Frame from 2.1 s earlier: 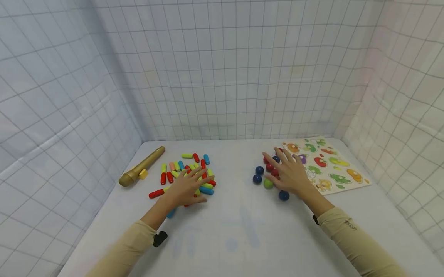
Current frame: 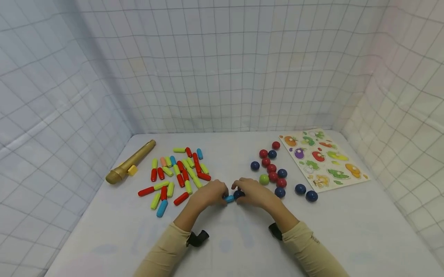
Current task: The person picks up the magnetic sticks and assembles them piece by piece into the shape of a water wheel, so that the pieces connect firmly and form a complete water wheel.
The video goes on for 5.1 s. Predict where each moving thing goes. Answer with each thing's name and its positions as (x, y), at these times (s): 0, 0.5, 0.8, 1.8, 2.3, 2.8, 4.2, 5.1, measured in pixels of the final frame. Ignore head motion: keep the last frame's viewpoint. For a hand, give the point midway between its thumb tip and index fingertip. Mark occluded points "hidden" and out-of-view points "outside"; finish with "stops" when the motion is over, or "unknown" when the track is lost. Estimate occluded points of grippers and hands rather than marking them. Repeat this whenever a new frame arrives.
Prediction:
blue magnetic stick: (230, 199) (226, 197) (230, 198) (234, 204) (240, 203) (246, 200) hidden hidden
red magnetic stick: (204, 176) (206, 178) (207, 179) (224, 187) (222, 194) (225, 199) (228, 202) (236, 203)
yellow-green magnetic stick: (198, 182) hidden hidden hidden hidden (200, 184) (225, 189) (223, 197)
left hand: (220, 202) (211, 184) (202, 181) (219, 191) (214, 189) (194, 187) (219, 191) (187, 174)

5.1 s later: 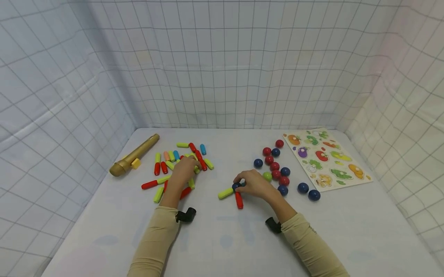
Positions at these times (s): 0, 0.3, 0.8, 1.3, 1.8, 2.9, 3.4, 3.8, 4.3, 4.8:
blue magnetic stick: hidden (241, 184) (241, 185) (241, 182) (240, 183) (238, 174) (238, 175) (236, 175) (233, 176) (232, 176)
yellow-green magnetic stick: (225, 193) (229, 197) (228, 198) (229, 198) (230, 199) (235, 201) (236, 201) (237, 201) (240, 201) (241, 199)
yellow-green magnetic stick: (196, 169) (196, 170) (198, 171) (222, 184) (228, 188) (225, 195) (226, 196) (227, 197) stops
red magnetic stick: (185, 192) (185, 192) (185, 192) (185, 192) (185, 192) (193, 187) (223, 186) (225, 187) (224, 189) (224, 190)
yellow-green magnetic stick: (191, 183) (191, 183) (191, 183) (191, 183) (191, 183) (191, 183) (191, 183) (191, 183) (196, 183) (200, 180)
left hand: (190, 170) (189, 170) (192, 171) (215, 185) (221, 188) (187, 189) (214, 186) (217, 188) (189, 180) (192, 181)

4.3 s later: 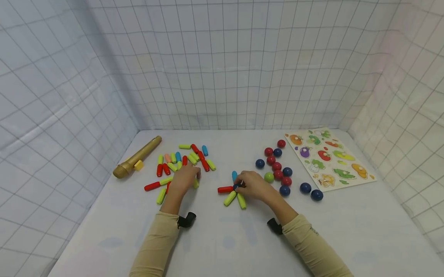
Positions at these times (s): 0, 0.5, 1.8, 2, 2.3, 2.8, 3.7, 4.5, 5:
red magnetic stick: hidden hidden (244, 183) (247, 186) (247, 186) (248, 184) (247, 185) (241, 181) (234, 179)
yellow-green magnetic stick: (241, 201) (242, 200) (245, 198) (245, 199) (245, 198) (244, 199) (242, 200) (246, 196) (246, 190)
yellow-green magnetic stick: (230, 199) (231, 199) (233, 199) (233, 199) (232, 200) (232, 200) (230, 201) (237, 203) (243, 201)
red magnetic stick: (225, 189) (225, 191) (226, 192) (227, 192) hidden hidden hidden (227, 202) (233, 204)
yellow-green magnetic stick: (196, 183) (201, 180) (230, 184) (231, 183) hidden hidden hidden hidden (224, 201)
green magnetic ball: (269, 177) (269, 177) (269, 177) (269, 177) (269, 177) (265, 179) (258, 182) (246, 172) (233, 170)
red magnetic ball: (278, 175) (278, 175) (278, 175) (278, 175) (278, 175) (278, 175) hidden (274, 178) (267, 180)
left hand: (190, 180) (193, 182) (222, 184) (222, 185) (232, 187) (233, 188) (231, 190) stops
right hand: (228, 189) (228, 188) (230, 187) (235, 188) (238, 188) (242, 182) (249, 182) (265, 175) (258, 181)

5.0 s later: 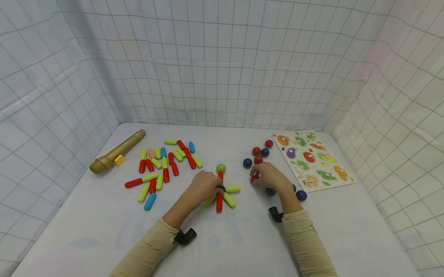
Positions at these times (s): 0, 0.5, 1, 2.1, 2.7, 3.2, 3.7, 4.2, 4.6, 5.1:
blue magnetic stick: hidden hidden (208, 188) hidden (209, 201) (209, 199) (209, 200) (211, 202) (215, 203) (218, 203)
yellow-green magnetic stick: (233, 189) (234, 188) (234, 188) (234, 187) (226, 178) (226, 178) (224, 177) (221, 177) (217, 175) hidden
yellow-green magnetic stick: (229, 200) (230, 199) (230, 199) (230, 198) (232, 188) (232, 187) (232, 185) (230, 183) (227, 180) (226, 178)
red magnetic stick: (219, 203) (220, 203) (221, 202) (221, 202) (230, 195) (230, 196) (231, 193) (231, 192) (231, 188) (232, 186)
yellow-green magnetic stick: (210, 201) (211, 200) (211, 199) (211, 201) (221, 201) (221, 202) (223, 201) (225, 201) (228, 199) (231, 196)
green magnetic ball: (221, 168) (220, 168) (221, 168) (220, 168) (202, 172) (201, 172) (198, 174) (193, 178) hidden hidden
red magnetic ball: (254, 179) (245, 186) (246, 187) (245, 186) (231, 171) (231, 170) (228, 169) (222, 169) (215, 168) (211, 169)
dark blue magnetic ball: (274, 171) (274, 171) (274, 171) (274, 169) (256, 174) (244, 185) (242, 180) (239, 178) (234, 173) (231, 170)
dark blue magnetic ball: (271, 191) (271, 191) (271, 191) (271, 191) (271, 191) (271, 191) (271, 190) (271, 190) (259, 185) (244, 181)
left hand: (215, 192) (216, 191) (202, 169) (218, 191) stops
right hand: (245, 180) (236, 187) (236, 186) (263, 169) (246, 173) (234, 185) (234, 180) (260, 186) (249, 186) (235, 182)

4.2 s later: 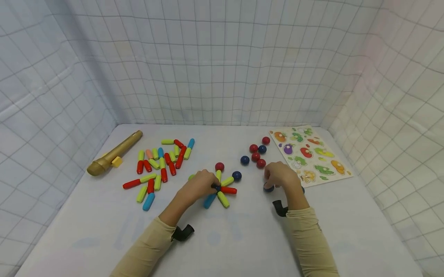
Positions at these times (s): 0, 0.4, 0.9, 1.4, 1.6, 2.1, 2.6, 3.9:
blue magnetic stick: (210, 201) (214, 202) (217, 201) (218, 201) (218, 201) (223, 200) (226, 195) (229, 195)
yellow-green magnetic stick: (228, 182) (225, 178) (223, 177) (224, 176) (225, 176) (218, 173) (211, 172) hidden
red magnetic stick: (229, 190) (229, 186) (230, 184) (230, 183) (231, 184) (227, 179) (223, 175) (219, 175)
yellow-green magnetic stick: (223, 199) (226, 197) (229, 194) (230, 194) (230, 194) (230, 188) (229, 183) (228, 182)
green magnetic ball: (191, 177) hidden hidden hidden hidden hidden (200, 208) (207, 214)
red magnetic ball: (219, 167) (212, 167) (209, 167) (209, 167) (208, 167) (199, 172) (194, 177) (188, 183)
dark blue magnetic ball: (237, 176) (232, 171) (228, 168) (228, 168) (228, 167) (218, 166) (209, 166) (204, 169)
dark blue magnetic ball: (268, 187) (255, 182) (241, 179) (241, 179) (241, 180) (235, 172) (227, 168) (220, 168)
red magnetic ball: (270, 172) (270, 172) (270, 172) (270, 172) (269, 171) (268, 170) (246, 179) (237, 178)
right hand: (258, 183) (247, 184) (233, 180) (233, 180) (243, 171) (257, 171) (238, 180) (234, 161)

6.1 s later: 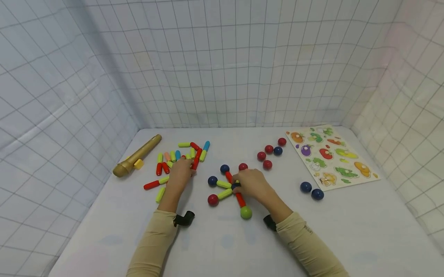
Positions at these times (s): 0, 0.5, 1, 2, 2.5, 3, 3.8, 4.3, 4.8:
yellow-green magnetic stick: (225, 194) (227, 193) (227, 193) (228, 195) (228, 194) (229, 196) (232, 199) stops
green magnetic ball: (246, 212) (249, 211) (249, 210) (249, 211) (248, 211) (249, 211) (256, 208) stops
red magnetic ball: (213, 200) (215, 200) (215, 200) (218, 204) (217, 203) (219, 205) (226, 212) stops
dark blue magnetic ball: (212, 181) (213, 181) (214, 180) (214, 180) (214, 179) (214, 181) (212, 190) stops
dark blue magnetic ball: (225, 169) (225, 168) (225, 169) (225, 168) (226, 167) (226, 169) (219, 175) (218, 176) (221, 173)
red magnetic ball: (243, 167) (243, 166) (243, 166) (244, 166) (244, 166) (243, 166) (236, 167) stops
red magnetic stick: hidden hidden (206, 181) (216, 193) (216, 190) (216, 192) (218, 200) stops
blue magnetic stick: (166, 201) (166, 201) (166, 201) (166, 201) (166, 201) (166, 205) (203, 179) (209, 185) (214, 183)
left hand: (188, 170) (182, 169) (201, 181) (208, 191) (201, 188) (165, 195) (195, 175) (208, 182) (210, 179)

